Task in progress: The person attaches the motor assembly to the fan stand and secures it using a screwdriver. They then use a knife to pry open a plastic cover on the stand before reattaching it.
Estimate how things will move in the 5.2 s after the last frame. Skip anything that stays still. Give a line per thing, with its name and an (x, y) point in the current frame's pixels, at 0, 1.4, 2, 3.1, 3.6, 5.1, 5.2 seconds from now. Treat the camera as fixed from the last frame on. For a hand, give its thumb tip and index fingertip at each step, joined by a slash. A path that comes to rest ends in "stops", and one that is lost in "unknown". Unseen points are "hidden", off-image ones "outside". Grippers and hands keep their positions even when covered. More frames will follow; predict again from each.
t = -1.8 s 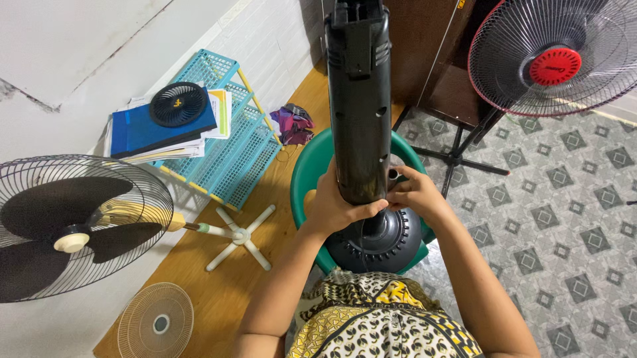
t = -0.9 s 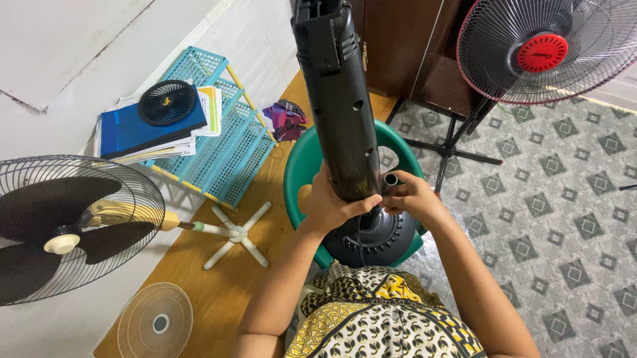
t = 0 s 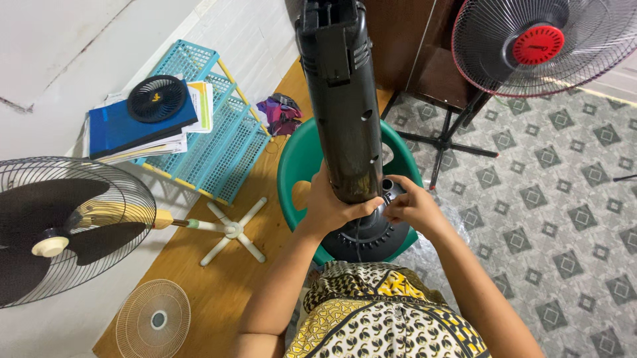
fan motor assembly with black neck housing: (338, 87) (485, 273) (529, 272) outside outside outside outside
left hand: (379, 201)/(357, 153) outside/(418, 317) outside outside outside outside outside
right hand: (386, 209)/(386, 178) (487, 335)/(491, 329) outside outside outside outside outside

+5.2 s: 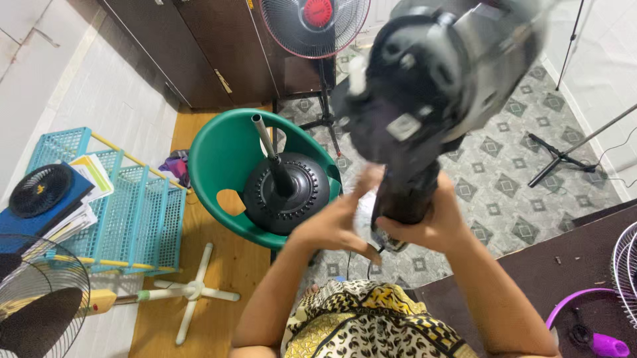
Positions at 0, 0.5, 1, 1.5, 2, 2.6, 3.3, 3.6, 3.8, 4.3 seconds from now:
fan motor assembly with black neck housing: (413, 159) (320, 168) (273, 170) (244, 130) (228, 109) (250, 98) (248, 94) (250, 100) (250, 102) (254, 103)
metal bolt with black knob: hidden (387, 155) hidden hidden hidden hidden (247, 67) (243, 80) (244, 84) (238, 78)
left hand: (378, 267)/(386, 172) (277, 163)/(286, 128) (216, 159)/(248, 117) (183, 71)/(216, 63) (162, 44)/(198, 40) (193, 40)/(212, 44) (191, 37)/(206, 46) (197, 46)/(208, 53) (200, 54)/(209, 57) (204, 54)/(211, 57)
right hand: (383, 225)/(388, 184) (333, 215)/(351, 178) (297, 215)/(305, 182) (251, 176)/(270, 145) (238, 152)/(254, 127) (248, 45)/(243, 38) (252, 74)/(246, 67) (251, 83)/(250, 72) (266, 86)/(248, 74) (262, 77)/(243, 68)

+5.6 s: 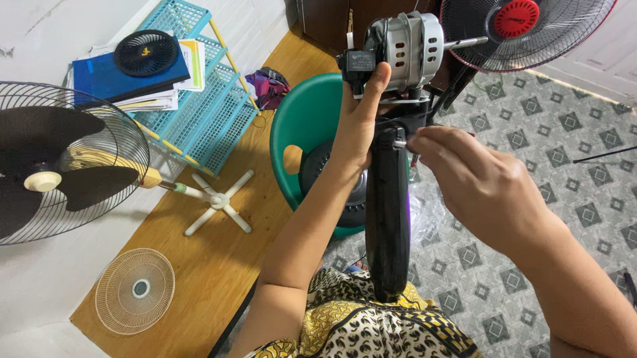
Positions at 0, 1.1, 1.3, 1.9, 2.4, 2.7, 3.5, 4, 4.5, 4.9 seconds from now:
metal bolt with black knob: (408, 148) (408, 150) (408, 150) (411, 146) (412, 150) (411, 149) (418, 155) (417, 154) (423, 154) (423, 159)
left hand: (381, 72)/(381, 64) (379, 73)/(377, 61) (377, 73)/(376, 62) (380, 73)/(379, 63) (381, 74)/(378, 62) (383, 74)/(378, 61) (383, 75)/(381, 63) (393, 77)/(392, 66) stops
right hand: (437, 161)/(416, 142) (423, 170)/(404, 146) (407, 167)/(409, 151) (412, 152)/(424, 139) (412, 167)/(427, 143) (416, 153)/(419, 144) (412, 169)/(421, 148) (423, 154)/(432, 147) (419, 167)/(440, 150) (418, 178)/(424, 146)

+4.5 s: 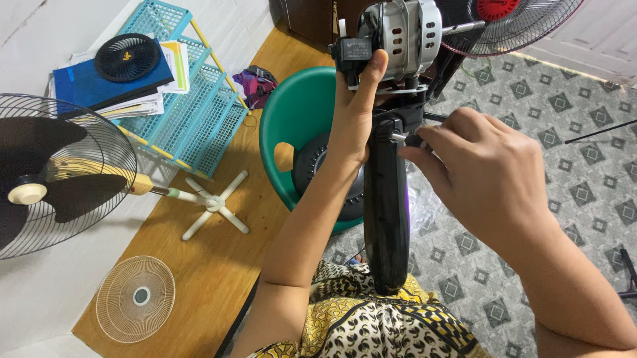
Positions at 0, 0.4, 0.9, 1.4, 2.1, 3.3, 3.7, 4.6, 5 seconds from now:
fan motor assembly with black neck housing: (385, 140) (384, 140) (382, 139) (383, 139) (384, 140) (384, 143) (390, 147) (393, 148) (394, 150)
metal bolt with black knob: (408, 140) (408, 145) (408, 143) (408, 146) (414, 146) (417, 153) (426, 163) (424, 176) (430, 172)
left hand: (377, 66)/(376, 52) (374, 63)/(373, 50) (372, 65)/(371, 49) (376, 64)/(374, 49) (380, 64)/(376, 49) (378, 68)/(374, 52) (385, 78)/(379, 62) (385, 86)/(376, 68) (391, 85)/(384, 71)
right hand: (405, 153)/(425, 134) (404, 165)/(408, 131) (404, 159)/(407, 134) (411, 138)/(414, 128) (413, 162)/(418, 140) (415, 169)/(421, 147) (428, 170)/(434, 155) (424, 199)/(425, 160) (431, 187)/(441, 159)

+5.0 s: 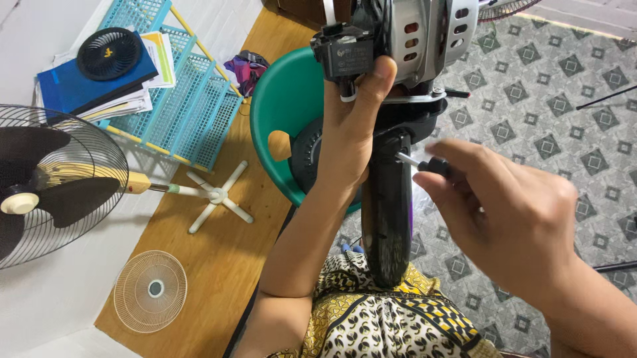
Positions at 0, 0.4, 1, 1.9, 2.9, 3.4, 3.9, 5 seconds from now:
fan motor assembly with black neck housing: (389, 144) (388, 143) (385, 134) (366, 131) (367, 134) (373, 134) stops
metal bolt with black knob: (428, 167) (419, 168) (410, 150) (385, 130) (385, 135) (397, 139) (390, 138) (385, 132)
left hand: (381, 74)/(375, 57) (382, 73)/(372, 50) (376, 58)/(371, 43) (350, 62)/(351, 55) (359, 69)/(349, 56) (370, 67)/(361, 55) stops
right hand: (430, 183)/(439, 152) (430, 195)/(430, 155) (419, 178)/(421, 140) (378, 144)/(392, 127) (387, 131)/(400, 135) (401, 144)/(424, 140) (394, 146)/(418, 131) (398, 147)/(417, 141)

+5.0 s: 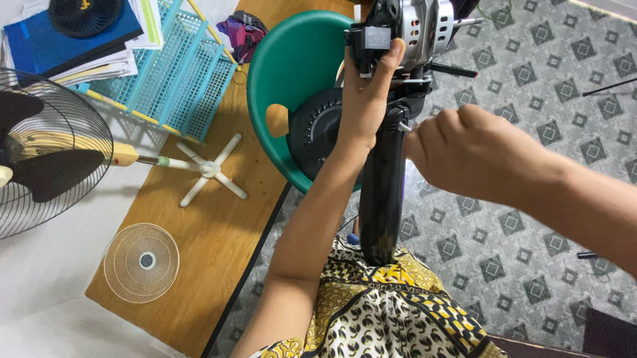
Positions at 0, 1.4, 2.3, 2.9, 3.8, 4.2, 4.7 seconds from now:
metal bolt with black knob: (406, 128) (413, 134) (411, 129) (426, 136) (415, 126) (423, 124) (417, 123)
left hand: (392, 52)/(384, 38) (386, 53)/(377, 34) (386, 58)/(374, 33) (382, 60)/(378, 43) (384, 55)/(372, 38) (381, 58)/(378, 44) (386, 53)/(376, 38)
right hand: (419, 146)/(442, 142) (417, 128)/(422, 158) (421, 134)/(430, 134) (428, 140)/(439, 139) (428, 154)/(426, 137) (424, 144)/(412, 133) (424, 137)/(415, 128)

